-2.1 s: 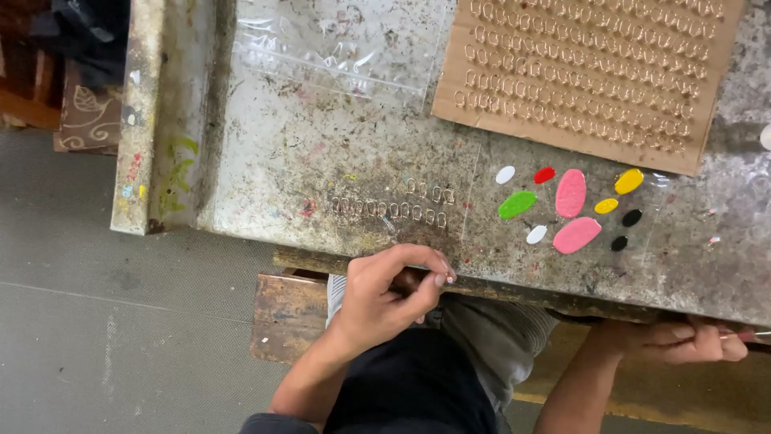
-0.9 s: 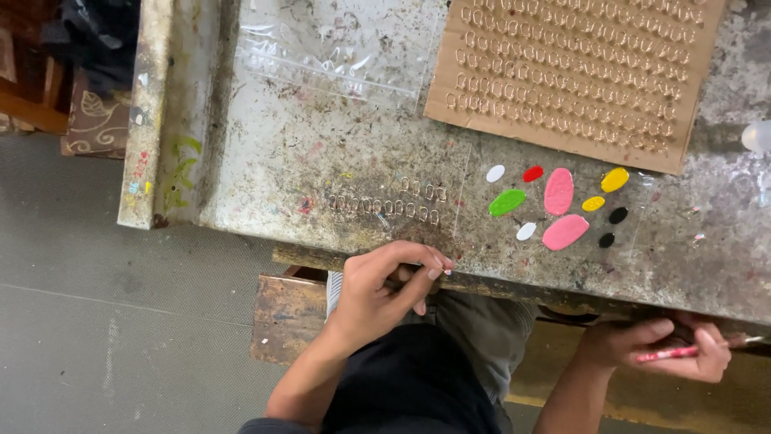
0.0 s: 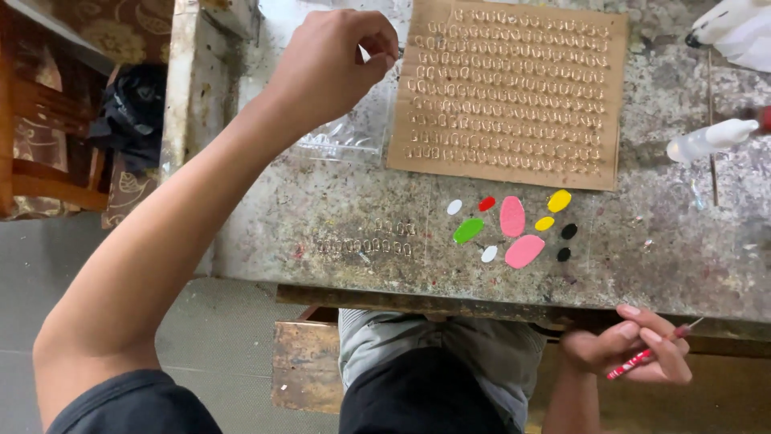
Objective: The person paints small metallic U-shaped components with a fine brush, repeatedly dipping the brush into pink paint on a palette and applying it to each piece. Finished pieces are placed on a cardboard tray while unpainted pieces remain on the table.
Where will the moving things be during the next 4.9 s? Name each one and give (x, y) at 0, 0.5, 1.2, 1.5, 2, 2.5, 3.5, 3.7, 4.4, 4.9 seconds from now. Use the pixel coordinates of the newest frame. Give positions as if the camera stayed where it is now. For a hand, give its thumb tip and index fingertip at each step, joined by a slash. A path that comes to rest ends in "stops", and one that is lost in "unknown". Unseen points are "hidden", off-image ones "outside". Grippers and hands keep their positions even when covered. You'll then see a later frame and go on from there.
red fine paintbrush: (648, 353) (648, 349) (642, 349) (647, 350) (665, 352) (750, 358) (669, 311) (656, 268) (627, 275) (643, 302)
small metal U-shaped piece: (399, 53) (411, 68) (407, 63) (399, 77) (399, 77) hidden hidden hidden hidden hidden
small metal U-shaped piece: (319, 247) (319, 247) (319, 247) (319, 247) (319, 243) (318, 246) (412, 317) (418, 306) (418, 289) (417, 285)
left hand: (382, 57)/(392, 62) (399, 62)/(410, 62) (390, 55)/(400, 57) (359, 151)/(360, 144) (311, 239)/(313, 234) (308, 248)/(315, 235) (404, 310)/(406, 317) (410, 300)/(410, 300) (414, 281)/(411, 282) (409, 279)/(411, 276)
right hand: (639, 331)/(650, 345) (638, 329)/(648, 340) (636, 325)/(644, 338) (652, 339)/(650, 336) (660, 342)/(688, 324) (740, 316)/(749, 329) (626, 271)/(635, 275) (612, 247)/(625, 246) (585, 249)/(595, 256) (593, 280)/(608, 277)

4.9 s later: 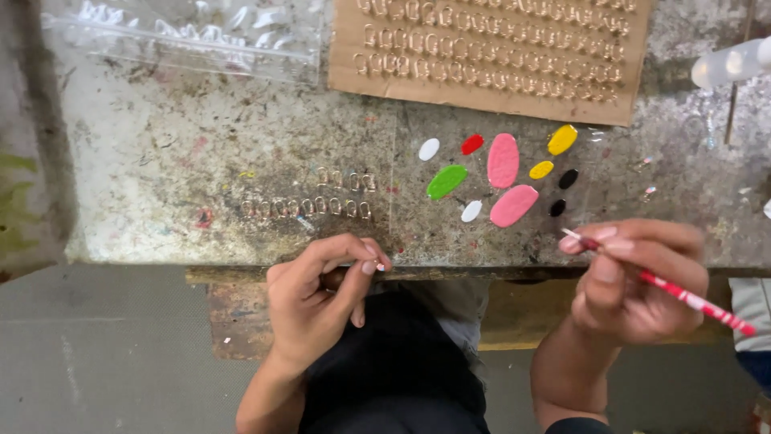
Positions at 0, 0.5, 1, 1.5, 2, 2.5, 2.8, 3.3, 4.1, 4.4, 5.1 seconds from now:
red fine paintbrush: (665, 286) (468, 314) (459, 315) (452, 314) (451, 314) (449, 316) (447, 315) (445, 316) (444, 317) (443, 317) (539, 328)
left hand: (368, 260)/(370, 255) (367, 268)/(370, 266) (367, 269)/(371, 265) (366, 271)/(368, 262) (366, 271)/(368, 262) (365, 271)/(368, 265) (364, 271)/(368, 263) (362, 271)/(366, 263) (361, 272)/(366, 262) (361, 272)/(365, 264) (365, 265)/(367, 273)
right hand: (606, 257)/(619, 249) (414, 287)/(428, 291) (410, 290)/(424, 291) (406, 288)/(418, 290) (405, 289)/(419, 291) (403, 297)/(416, 292) (400, 295)/(415, 292) (399, 295)/(415, 292) (398, 297)/(415, 293) (398, 301)/(415, 294) (503, 293)/(519, 300)

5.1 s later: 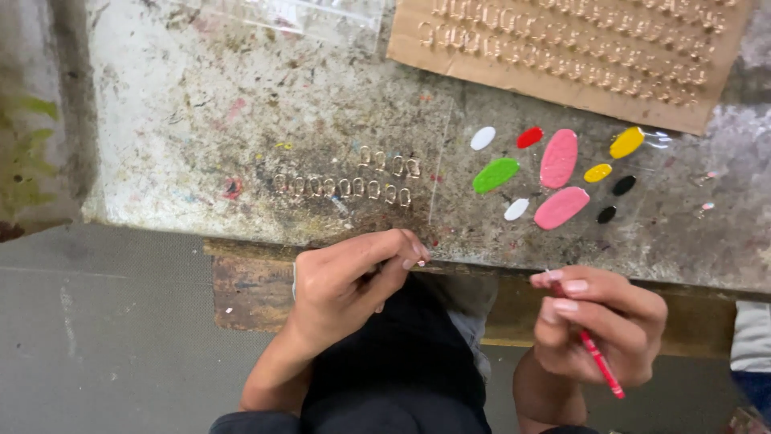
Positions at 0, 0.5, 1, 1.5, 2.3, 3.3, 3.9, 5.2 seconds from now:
red fine paintbrush: (587, 340) outside outside (740, 298) (631, 170) (512, 307) (506, 305) (502, 306)
right hand: (550, 299)/(565, 308) outside outside (683, 257)/(720, 269) (570, 141)/(588, 145) (459, 280)/(473, 282) (451, 279)/(467, 281) (449, 281)/(465, 280)

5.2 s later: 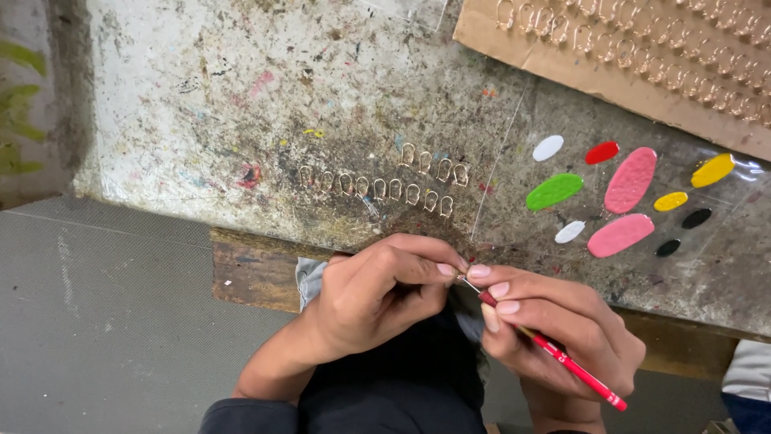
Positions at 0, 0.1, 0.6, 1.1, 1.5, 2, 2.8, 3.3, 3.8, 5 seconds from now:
red fine paintbrush: (551, 348) (550, 348) (549, 349) (549, 349) (551, 350) (582, 373) (597, 342) (641, 329) (671, 333) (622, 314)
small metal U-shaped piece: (459, 276) (460, 276) (459, 277) (459, 277) (460, 277) (455, 289) (458, 293) (469, 293) stops
left hand: (446, 281)/(439, 274) (447, 283)/(440, 275) (447, 281)/(439, 277) (446, 281)/(438, 276) (447, 281)/(439, 276) (438, 282)/(450, 273) (443, 279)/(453, 280) (454, 280)/(453, 288) stops
right hand: (489, 310)/(507, 311) (488, 309)/(508, 312) (492, 315)/(509, 312) (490, 314)/(508, 313) (490, 317)/(509, 314) (527, 335)/(554, 327) (599, 427)/(602, 330) (628, 328)/(631, 334) (656, 333)/(659, 341) (624, 318)/(646, 329)

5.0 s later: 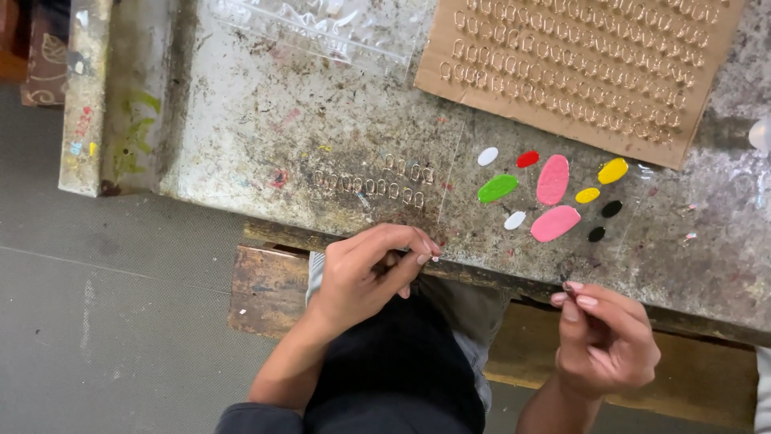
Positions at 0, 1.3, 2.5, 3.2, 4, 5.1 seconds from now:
red fine paintbrush: (571, 295) (578, 298) outside (722, 312) (727, 312) (714, 306)
small metal U-shaped piece: (434, 258) (438, 257) (437, 273) outside outside outside
left hand: (421, 251)/(422, 255) (424, 253)/(423, 257) (402, 264)/(417, 268) outside outside unknown
right hand: (573, 299)/(590, 306) (585, 301)/(593, 302) outside (743, 328)/(747, 335) (747, 331)/(746, 334) (728, 320)/(741, 330)

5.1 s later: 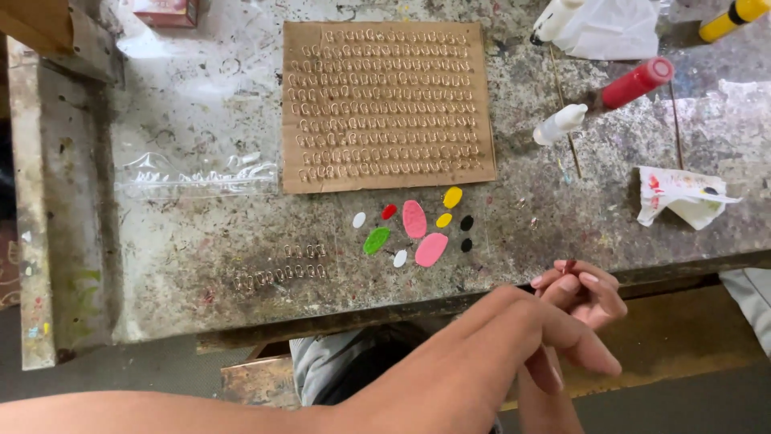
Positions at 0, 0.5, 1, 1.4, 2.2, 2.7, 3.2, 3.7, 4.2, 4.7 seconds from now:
red fine paintbrush: (566, 270) (565, 274) (571, 275) (575, 273) (573, 267) (607, 261) (678, 240) (662, 241) (583, 286) (469, 261)
small metal U-shaped piece: (243, 283) (243, 283) (243, 283) (243, 283) (243, 285) (241, 295) (223, 297) (262, 331) (300, 346) (328, 325)
left hand: outside/(611, 364) (573, 425)/outside (400, 426)/(396, 425) (278, 313)/(265, 310) (222, 289)/(228, 283) (232, 295)/(234, 291) (220, 291)/(223, 283) (259, 321)/(266, 337) (285, 339)/(285, 341) (307, 326)/(308, 324)
right hand: (580, 277)/(590, 281) (577, 283)/(583, 284) (585, 285)/(589, 286) (586, 283)/(593, 285) (581, 283)/(586, 272) (622, 273)/(643, 268) (678, 237)/(668, 216) (677, 250)/(651, 220) (561, 264)/(591, 255) (440, 254)/(447, 248)

